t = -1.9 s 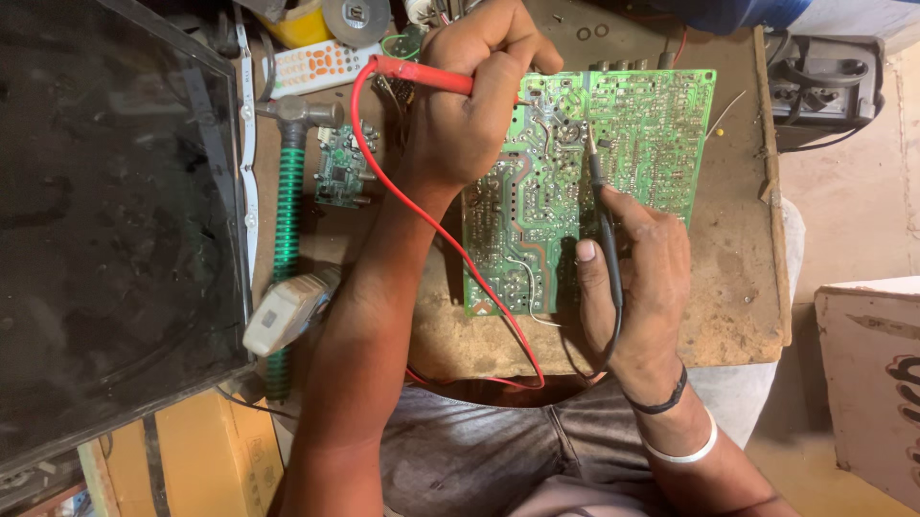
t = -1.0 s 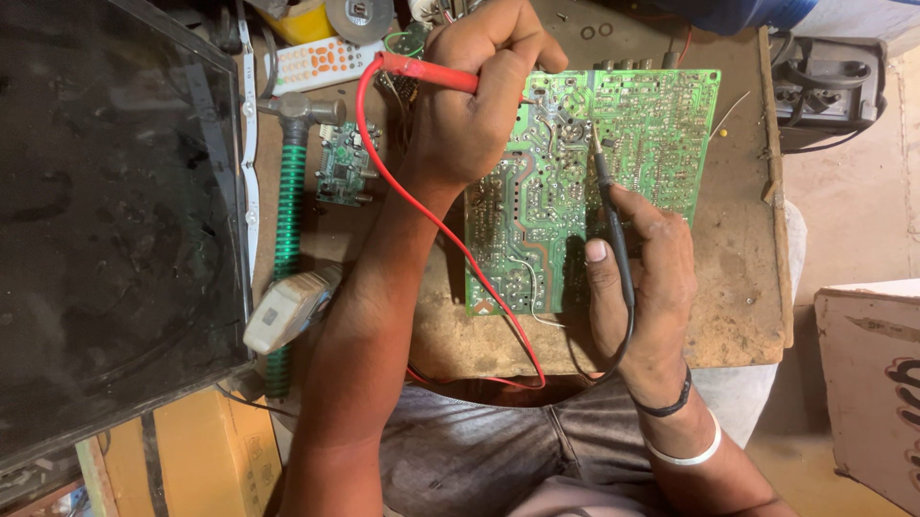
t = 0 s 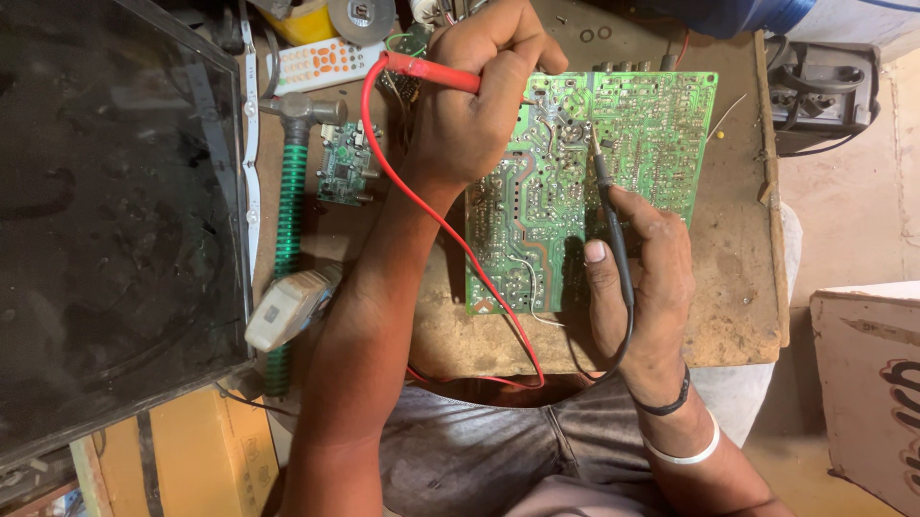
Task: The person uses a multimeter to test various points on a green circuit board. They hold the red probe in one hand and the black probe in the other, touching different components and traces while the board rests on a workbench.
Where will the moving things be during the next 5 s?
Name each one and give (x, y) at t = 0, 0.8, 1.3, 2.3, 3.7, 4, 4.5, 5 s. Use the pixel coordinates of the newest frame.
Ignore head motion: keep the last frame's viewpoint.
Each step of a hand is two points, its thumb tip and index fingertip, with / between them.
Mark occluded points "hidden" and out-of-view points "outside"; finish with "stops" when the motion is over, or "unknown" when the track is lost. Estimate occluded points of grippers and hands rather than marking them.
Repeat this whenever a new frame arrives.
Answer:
black multimeter probe: (612, 220) (611, 222) (600, 226) (603, 230) (592, 304) (603, 296) (609, 290) (618, 282)
right hand: (592, 240)/(620, 193) (592, 243)/(618, 195) (585, 248)/(601, 200) (593, 250)/(608, 202) (565, 288)/(573, 267) (577, 280)/(587, 260) (582, 274)/(593, 251) (596, 265)/(602, 245)

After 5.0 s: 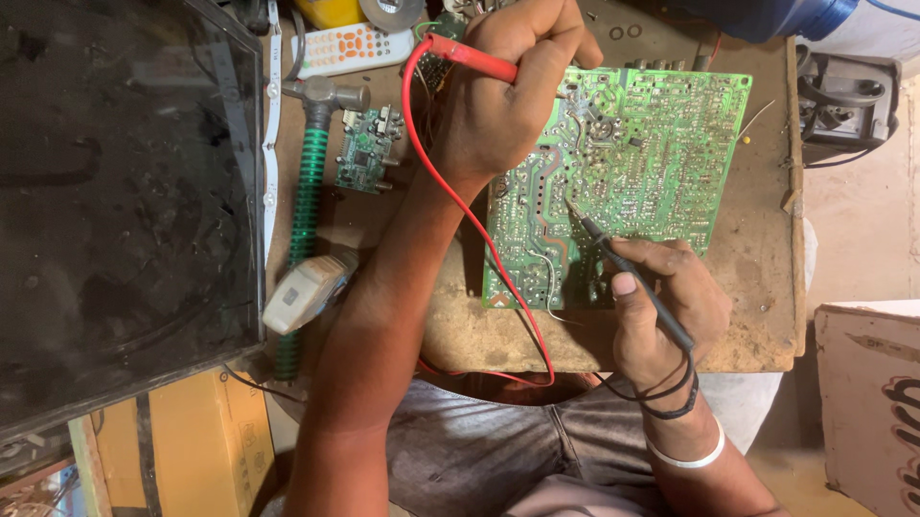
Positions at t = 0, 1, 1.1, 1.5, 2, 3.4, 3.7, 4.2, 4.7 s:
black multimeter probe: (640, 283) (622, 278) (631, 273) (622, 278) (625, 276) (653, 286) (650, 282) (664, 286) (660, 290)
right hand: (619, 264)/(624, 245) (606, 266)/(607, 243) (615, 258)/(617, 235) (605, 266)/(608, 242) (607, 259)/(610, 236) (636, 263)/(635, 245) (625, 257)/(640, 245) (641, 262)/(638, 253) (633, 261)/(636, 258)

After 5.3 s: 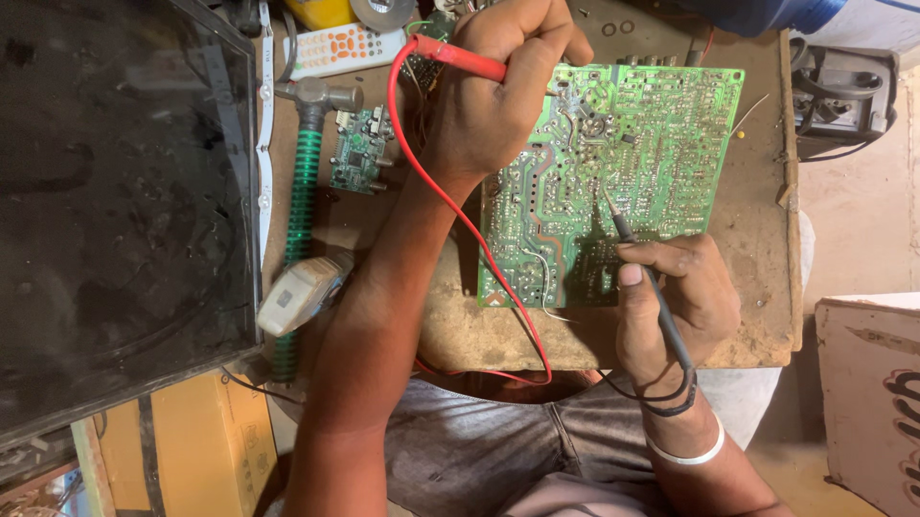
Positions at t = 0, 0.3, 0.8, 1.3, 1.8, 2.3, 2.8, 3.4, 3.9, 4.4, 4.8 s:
black multimeter probe: (653, 289) (654, 290) (653, 289) (652, 289) (660, 286) (642, 272) (603, 318) (612, 327) (613, 326) (637, 321) (637, 315)
right hand: (624, 261)/(630, 258) (623, 259)/(631, 257) (626, 260)/(631, 257) (624, 260)/(629, 256) (645, 264)/(644, 244) (650, 261)/(633, 207) (568, 286)/(568, 260) (570, 293)/(567, 279) (570, 291)/(570, 277) (599, 278)/(593, 266) (600, 276)/(596, 262)

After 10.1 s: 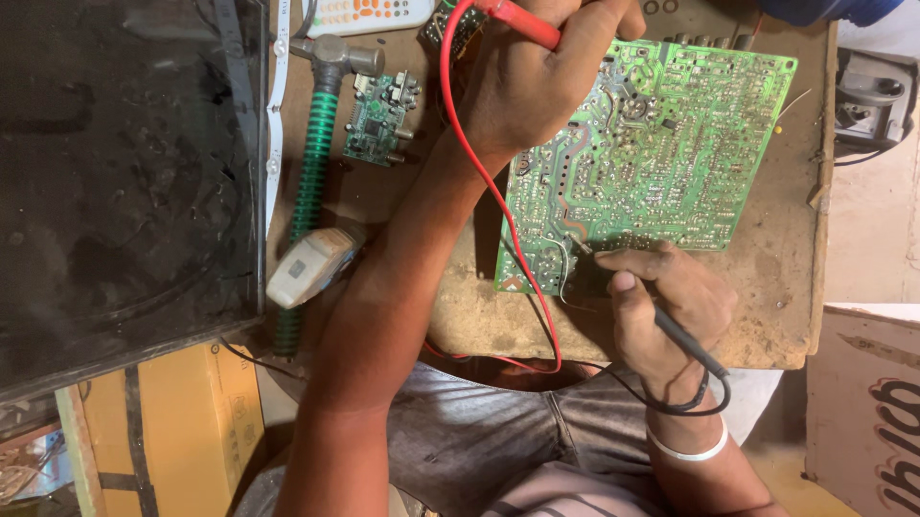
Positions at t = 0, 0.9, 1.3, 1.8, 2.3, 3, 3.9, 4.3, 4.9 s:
right hand: (624, 268)/(614, 263) (592, 268)/(602, 249) (596, 258)/(602, 247) (593, 261)/(602, 248) (594, 260)/(597, 247) (594, 254)/(598, 250) (592, 266)/(597, 251) (594, 262)/(601, 249) (595, 254)/(597, 250)

